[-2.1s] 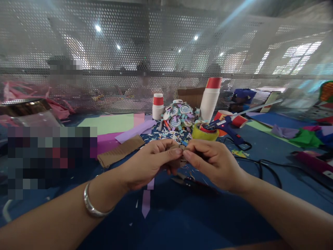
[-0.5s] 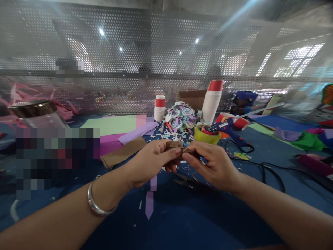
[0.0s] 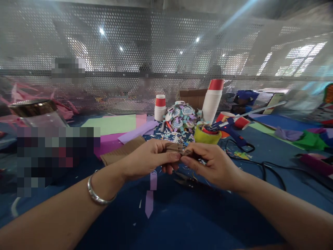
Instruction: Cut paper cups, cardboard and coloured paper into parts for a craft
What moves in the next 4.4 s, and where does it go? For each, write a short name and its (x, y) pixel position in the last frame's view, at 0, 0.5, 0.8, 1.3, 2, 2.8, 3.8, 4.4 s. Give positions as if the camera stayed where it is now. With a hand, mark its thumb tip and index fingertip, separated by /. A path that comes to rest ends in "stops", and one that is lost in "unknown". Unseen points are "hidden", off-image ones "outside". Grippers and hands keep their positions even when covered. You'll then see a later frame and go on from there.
small brown corrugated cardboard piece: (174, 148) (176, 143) (175, 145) (160, 132) (178, 149) (170, 158) (179, 159) (181, 165)
left hand: (184, 156)/(181, 162) (186, 148)/(185, 155) (186, 153)/(183, 158) (171, 137)/(169, 140) (170, 151)/(187, 141) (170, 155)/(171, 156) (182, 157)/(177, 157) (184, 157)/(184, 163)
right hand: (183, 159)/(191, 166) (187, 154)/(193, 160) (186, 156)/(192, 163) (193, 145)/(199, 152) (183, 146)/(189, 156) (182, 151)/(186, 158) (181, 153)/(182, 158) (185, 159)/(188, 165)

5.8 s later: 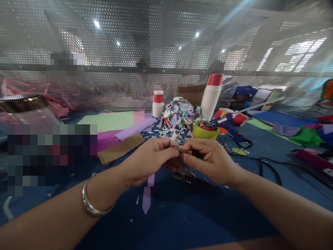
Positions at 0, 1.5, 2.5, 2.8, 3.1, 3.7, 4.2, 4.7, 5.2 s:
small brown corrugated cardboard piece: (177, 157) (179, 144) (177, 143) (176, 143) (167, 140) (163, 141) (164, 134) (175, 138) (174, 131)
ragged brown cardboard piece: hidden hidden hidden hidden (189, 147) (172, 187) stops
dark red thread snips: (194, 181) (194, 181) (194, 181) (194, 181) (194, 181) (194, 181) (192, 171) (190, 153) (189, 148)
left hand: (183, 152)/(183, 157) (180, 145)/(181, 151) (183, 149)/(180, 150) (185, 146)/(181, 149) (176, 144)/(172, 145) (169, 135)/(168, 141) (169, 136)/(167, 139) (180, 137)/(176, 144) (178, 132)/(174, 138)
right hand: (182, 157)/(188, 164) (182, 147)/(185, 151) (182, 151)/(184, 152) (182, 152)/(186, 154) (181, 155)/(186, 157) (188, 180)/(192, 179) (198, 179)/(196, 177) (188, 148)/(192, 150) (181, 138)/(184, 142)

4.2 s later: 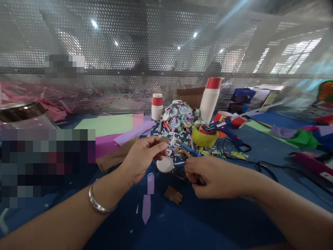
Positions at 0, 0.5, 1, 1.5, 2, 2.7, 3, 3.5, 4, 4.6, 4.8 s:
small brown corrugated cardboard piece: (164, 141) (176, 146) (174, 140) (175, 143) (176, 146) (177, 146) (176, 147) (164, 147) (166, 160) stops
dark red thread snips: (193, 178) (190, 159) (188, 154) hidden hidden hidden hidden hidden hidden hidden hidden
left hand: (170, 144)/(168, 146) (181, 146)/(176, 152) (179, 140)/(174, 147) (176, 142)/(176, 147) (181, 146)/(180, 154) (181, 145)/(178, 153) (183, 148)/(179, 156) (170, 141)/(170, 148) (162, 151)/(164, 156) (166, 160)/(163, 161) (168, 159)/(165, 161)
right hand: (199, 187)/(197, 185) (189, 155)/(192, 158) (182, 147)/(184, 150) (180, 143)/(179, 148) (179, 147)/(179, 150) (181, 147)/(182, 152) (180, 148)/(180, 153) (183, 143)/(185, 147) (183, 147)/(186, 148) (185, 160)/(190, 159) (187, 163)/(191, 161)

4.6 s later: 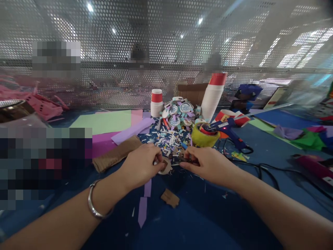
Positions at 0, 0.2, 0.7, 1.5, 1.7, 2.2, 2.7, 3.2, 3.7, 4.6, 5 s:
small brown corrugated cardboard piece: (163, 163) (164, 162) (168, 149) (167, 146) (166, 145) (165, 144) (167, 147) stops
blue hot glue gun: (226, 127) (226, 127) (226, 127) (226, 127) (226, 127) (225, 128) (224, 125) (238, 108) (205, 127) (201, 129) (199, 129)
left hand: (164, 163)/(161, 164) (165, 162)/(162, 165) (172, 151)/(167, 147) (171, 149)/(167, 142) (170, 148)/(165, 141) (168, 147)/(163, 137) (172, 154)/(167, 141) stops
right hand: (183, 163)/(188, 162) (185, 166)/(189, 164) (186, 169)/(189, 164) (193, 151)/(202, 160) (203, 139)/(207, 146) (229, 127)/(238, 132) (220, 137)/(227, 129) (227, 126)/(239, 116) (204, 145)/(210, 135) (202, 145)/(206, 137) (202, 146)/(204, 135)

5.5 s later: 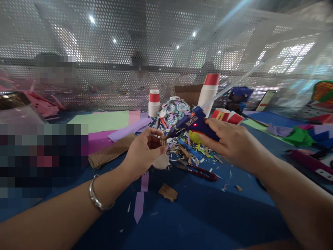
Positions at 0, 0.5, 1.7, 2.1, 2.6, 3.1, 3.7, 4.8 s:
small brown corrugated cardboard piece: (163, 141) (164, 141) (161, 134) (161, 136) (150, 127) (150, 130) (159, 137) (163, 139)
blue hot glue gun: (195, 122) (195, 122) (231, 108) (214, 123) stops
short lilac paper strip: (145, 182) (145, 182) (145, 182) (145, 182) (145, 182) (143, 181) (168, 143) (171, 142)
left hand: (169, 148)/(163, 136) (169, 147)/(164, 136) (167, 138)/(160, 131) (168, 140)/(161, 132) (155, 131)/(146, 124) (157, 136)/(148, 126) (167, 145)/(160, 133) (171, 142)/(164, 137)
right hand: (199, 136)/(199, 125) (199, 135)/(200, 125) (225, 118)/(230, 115) (214, 127)/(220, 123) (159, 173)/(158, 168) (146, 185)/(141, 174) (170, 139)/(173, 141) (172, 138)/(176, 141)

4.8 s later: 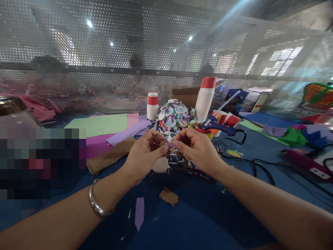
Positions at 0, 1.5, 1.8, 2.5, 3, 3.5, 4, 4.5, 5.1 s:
small brown corrugated cardboard piece: (163, 143) (164, 146) (163, 149) (166, 153) (159, 142) (158, 140) (158, 140) (161, 143) (162, 147)
blue hot glue gun: (212, 125) (212, 125) (212, 125) (212, 125) (212, 125) (212, 125) (224, 115) (198, 122) (188, 125)
short lilac paper strip: (171, 146) (173, 144) (171, 147) (171, 145) (155, 132) (151, 133) (151, 133) (155, 135) (157, 139)
left hand: (171, 146)/(164, 140) (167, 145)/(161, 141) (166, 146)/(165, 146) (171, 153)/(169, 155) (161, 139)/(155, 141) (161, 137)/(153, 141) (161, 139)/(154, 141) (163, 140)/(157, 142) (166, 144)/(159, 144)
right hand: (171, 141)/(176, 144) (173, 147)/(174, 141) (176, 147)/(173, 144) (178, 145)/(175, 141) (208, 125)/(210, 125) (212, 131)/(214, 119) (223, 123)/(233, 113) (201, 133)/(204, 121) (195, 138)/(197, 126)

